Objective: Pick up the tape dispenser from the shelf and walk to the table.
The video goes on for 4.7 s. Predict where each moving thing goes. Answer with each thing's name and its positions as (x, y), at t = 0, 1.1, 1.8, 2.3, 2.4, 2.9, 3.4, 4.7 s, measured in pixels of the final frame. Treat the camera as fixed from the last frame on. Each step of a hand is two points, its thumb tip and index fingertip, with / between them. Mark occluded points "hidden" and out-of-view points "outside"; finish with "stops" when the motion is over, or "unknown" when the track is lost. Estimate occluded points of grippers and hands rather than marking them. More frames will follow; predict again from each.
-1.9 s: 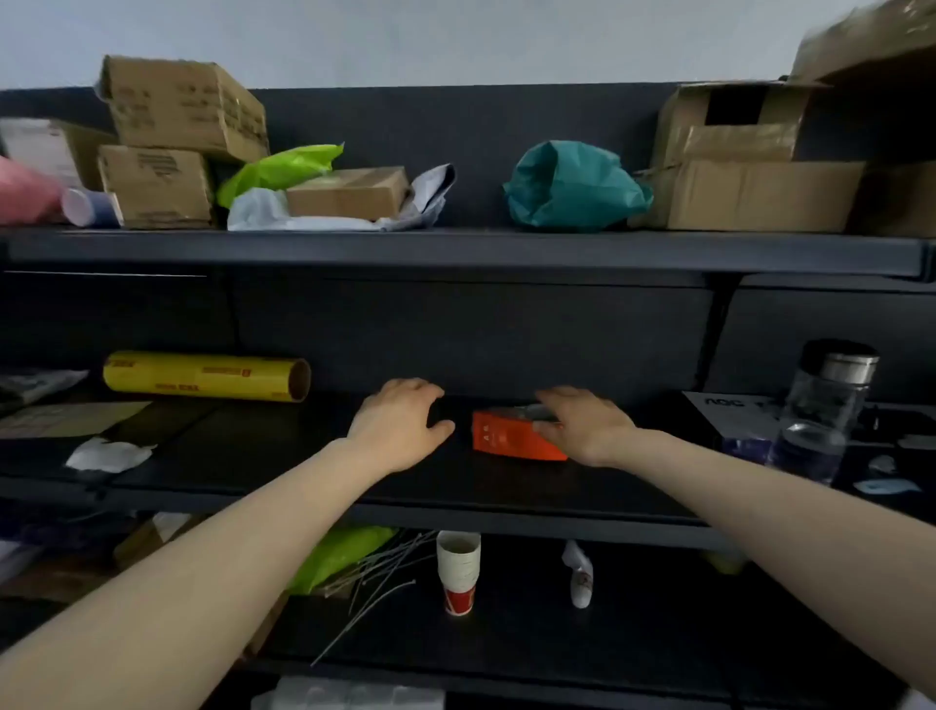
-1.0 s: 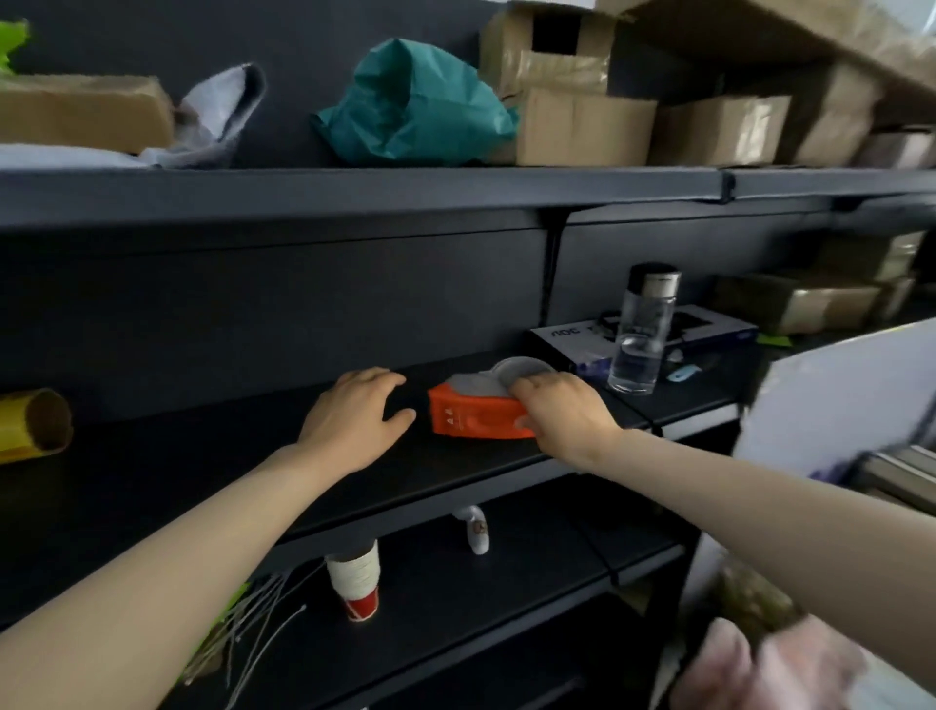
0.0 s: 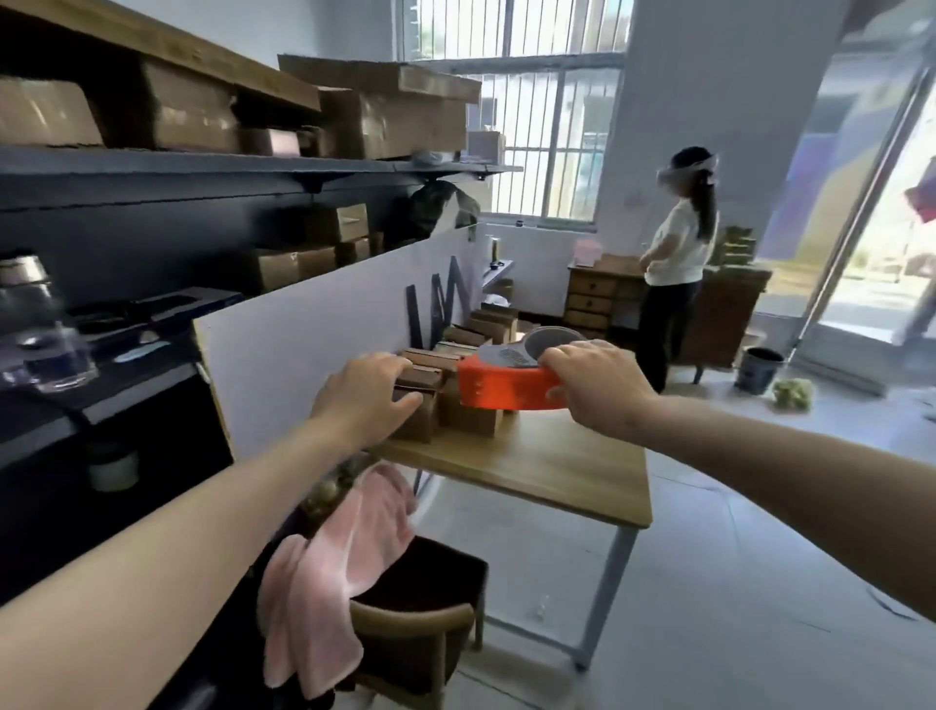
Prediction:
orange tape dispenser: (518, 378) (755, 360) (770, 344) (729, 321) (728, 315) (712, 305) (706, 291) (613, 262)
left hand: (423, 390)/(412, 365) (673, 349)/(667, 327) (708, 345)/(692, 330) (678, 323)/(663, 312) (677, 319)/(663, 308) (672, 310)/(657, 300) (678, 298)/(663, 290) (607, 270)/(592, 267)
right hand: (545, 387)/(546, 368) (779, 373)/(784, 360) (794, 349)/(793, 340) (747, 325)/(746, 319) (745, 318)/(746, 313) (726, 307)/(725, 303) (718, 292)/(713, 289) (619, 260)/(615, 259)

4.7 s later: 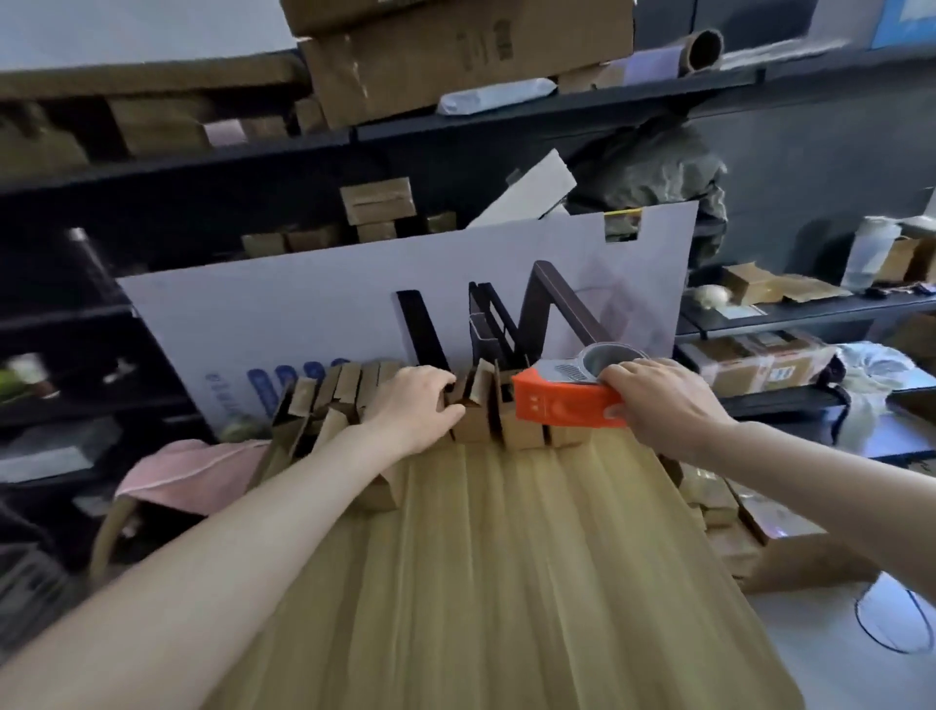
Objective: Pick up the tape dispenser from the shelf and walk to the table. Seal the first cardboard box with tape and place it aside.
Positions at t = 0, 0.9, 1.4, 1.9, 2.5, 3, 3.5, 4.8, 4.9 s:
orange tape dispenser: (575, 392) (449, 397) (434, 407) (452, 419) (477, 450) (488, 463) (481, 466) (485, 502) (487, 506)
small cardboard box: (379, 485) (379, 485) (373, 473) (373, 472) (441, 511) (459, 538) (450, 535) stops
left hand: (464, 401)/(454, 375) (359, 434)/(350, 418) (377, 433)/(347, 426) (382, 453)/(374, 441) (435, 495)/(441, 475) (456, 535)/(465, 495) (429, 439)/(435, 446) (374, 478)/(376, 481) (380, 480)/(382, 484)
right hand: (599, 399)/(600, 386) (464, 400)/(470, 391) (450, 415)/(454, 409) (468, 427)/(471, 421) (494, 455)/(494, 446) (499, 468)/(506, 468) (500, 472)/(498, 466) (497, 495)/(497, 497) (495, 496)/(496, 500)

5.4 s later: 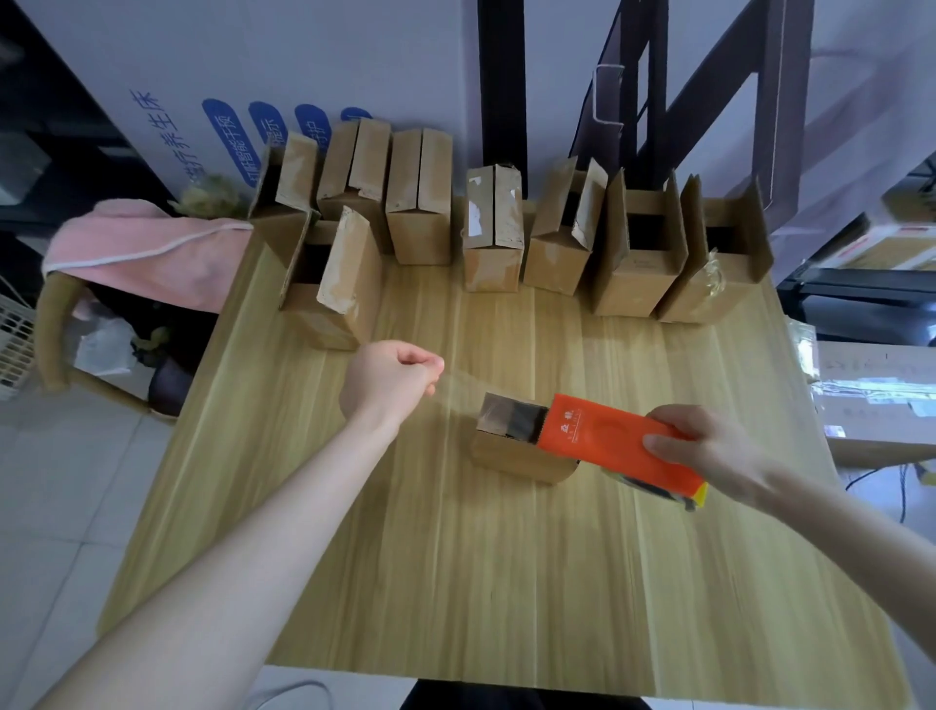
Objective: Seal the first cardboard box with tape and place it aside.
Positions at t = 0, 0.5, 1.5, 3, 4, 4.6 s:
orange tape dispenser: (620, 447) (622, 442) (657, 455) (603, 447) (601, 446) (671, 447)
small cardboard box: (522, 441) (522, 441) (522, 441) (522, 441) (537, 429) (542, 425)
left hand: (435, 359)/(439, 367) (444, 361)/(449, 367) (488, 409)/(494, 407) (459, 383)/(460, 386) (543, 385)/(544, 368) (544, 383)/(539, 401)
right hand: (644, 444)/(642, 454) (644, 438)/(646, 451) (678, 449)/(680, 465) (630, 446)/(619, 445) (627, 447)/(620, 451) (695, 449)/(693, 456)

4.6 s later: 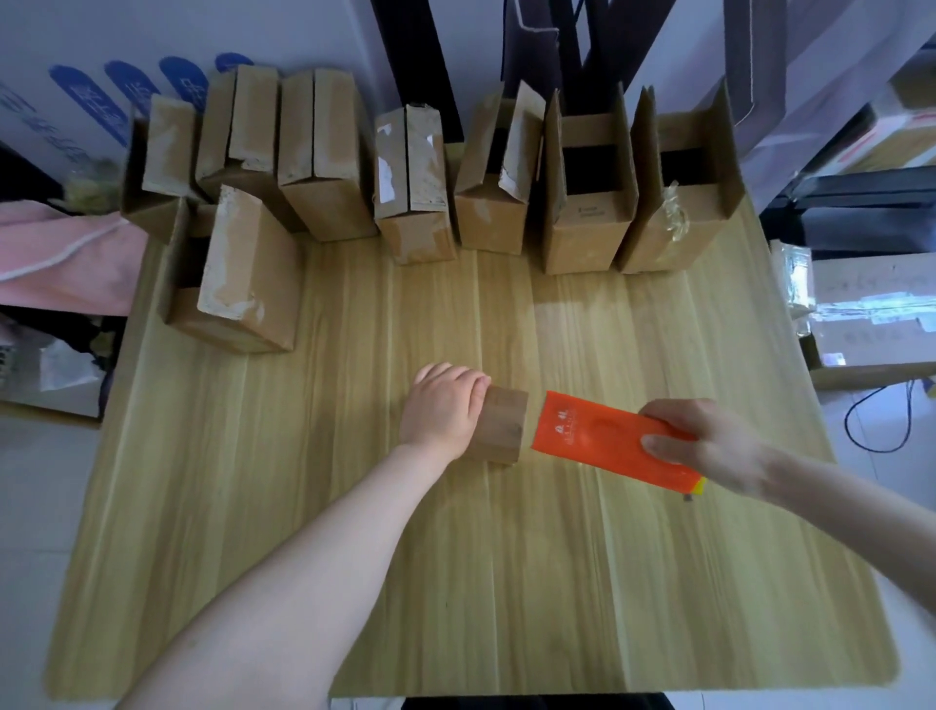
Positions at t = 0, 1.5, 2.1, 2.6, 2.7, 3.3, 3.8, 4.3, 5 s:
orange tape dispenser: (617, 442) (578, 429) (548, 421) (540, 441) (541, 441) (595, 469) (591, 497) (561, 483) (531, 445)
small cardboard box: (480, 422) (459, 427) (434, 490) (434, 490) (434, 490) (434, 490) (434, 490) (434, 490) (443, 489)
left hand: (477, 374)/(480, 389) (474, 403)/(455, 384) (447, 363)/(470, 354) (459, 373)/(471, 382) (465, 389)/(465, 385) (394, 373)/(399, 361) (434, 399)/(430, 404) (434, 401)/(438, 408) (433, 427)/(422, 413)
right hand: (643, 445)/(645, 450) (597, 419)/(601, 431) (591, 445)/(582, 430) (584, 470)/(573, 449) (584, 469)/(573, 457) (634, 487)/(621, 477) (618, 501)/(620, 503) (586, 488)/(598, 484) (543, 447)/(560, 442)

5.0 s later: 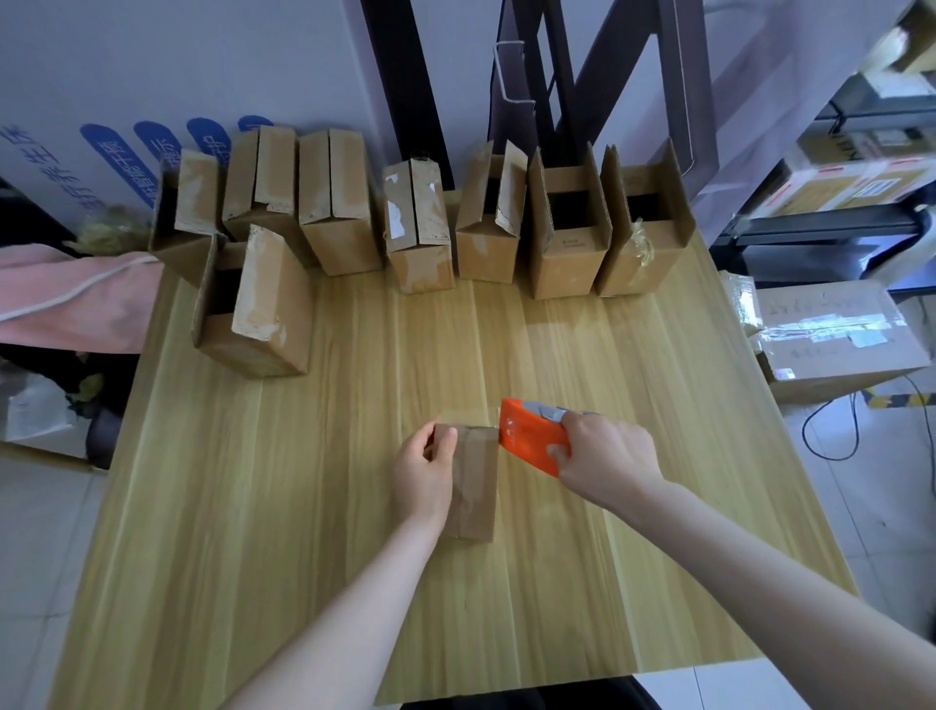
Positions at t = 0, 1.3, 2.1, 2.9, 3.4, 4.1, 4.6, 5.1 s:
orange tape dispenser: (541, 436) (529, 449) (495, 404) (548, 391) (518, 402) (503, 395) (607, 478) (566, 475)
small cardboard box: (465, 482) (476, 487) (479, 476) (490, 491) (447, 481) stops
left hand: (449, 430)/(436, 421) (450, 418)/(423, 397) (451, 407)/(476, 421) (516, 472)/(508, 431) (422, 356)/(455, 377) (439, 342)/(437, 337) (417, 398)/(418, 388) (440, 419)/(440, 408)
right hand: (552, 435)/(565, 433) (547, 455)/(554, 468) (509, 424)/(520, 438) (568, 417)/(562, 407) (554, 426)/(537, 411) (532, 413)/(522, 409) (632, 487)/(632, 489) (583, 471)/(593, 487)

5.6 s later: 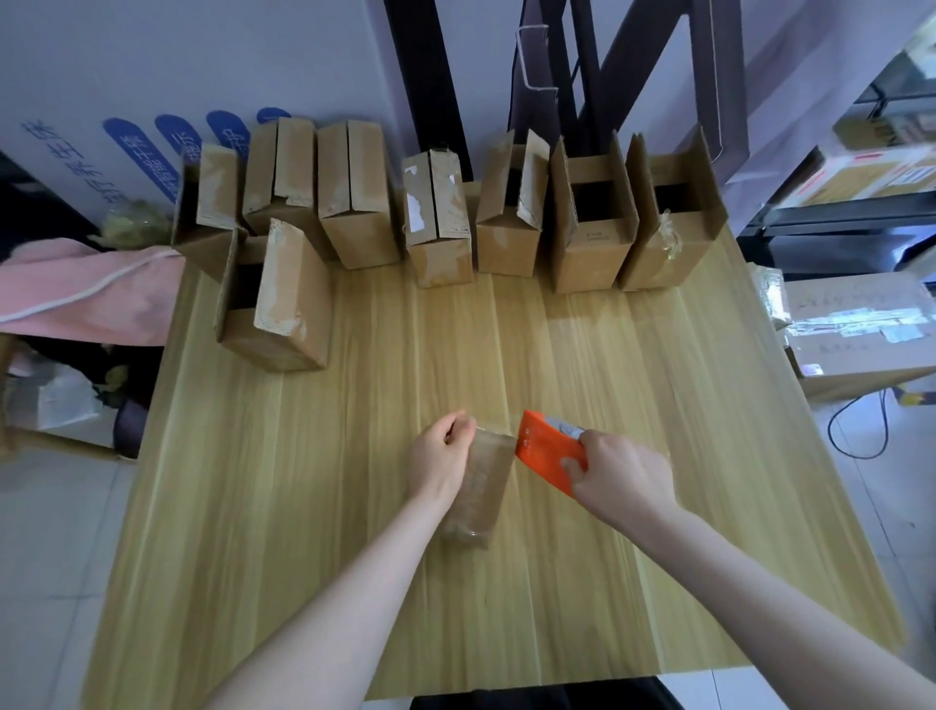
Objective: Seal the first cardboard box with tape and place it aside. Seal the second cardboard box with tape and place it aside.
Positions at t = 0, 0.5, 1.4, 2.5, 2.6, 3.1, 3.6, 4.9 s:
orange tape dispenser: (556, 451) (542, 439) (532, 398) (553, 381) (547, 375) (482, 378) (492, 368) (657, 334)
small cardboard box: (475, 486) (475, 485) (511, 472) (503, 470) (456, 447) (320, 420) stops
cardboard box with old tape on its flap: (276, 299) (276, 299) (276, 299) (276, 299) (276, 299) (276, 299) (270, 290) (562, 437)
left hand: (466, 419)/(467, 415) (466, 427)/(472, 427) (486, 403)/(478, 410) (466, 432)/(470, 428) (408, 420)/(412, 420) (276, 370)/(217, 341) (311, 316)/(237, 271) (529, 267)/(538, 280)
right hand: (569, 448)/(586, 450) (546, 446)/(539, 431) (550, 408)/(553, 425) (571, 394)/(563, 413) (567, 386)/(559, 403) (498, 389)/(493, 400) (507, 381)/(500, 391) (707, 348)/(670, 341)

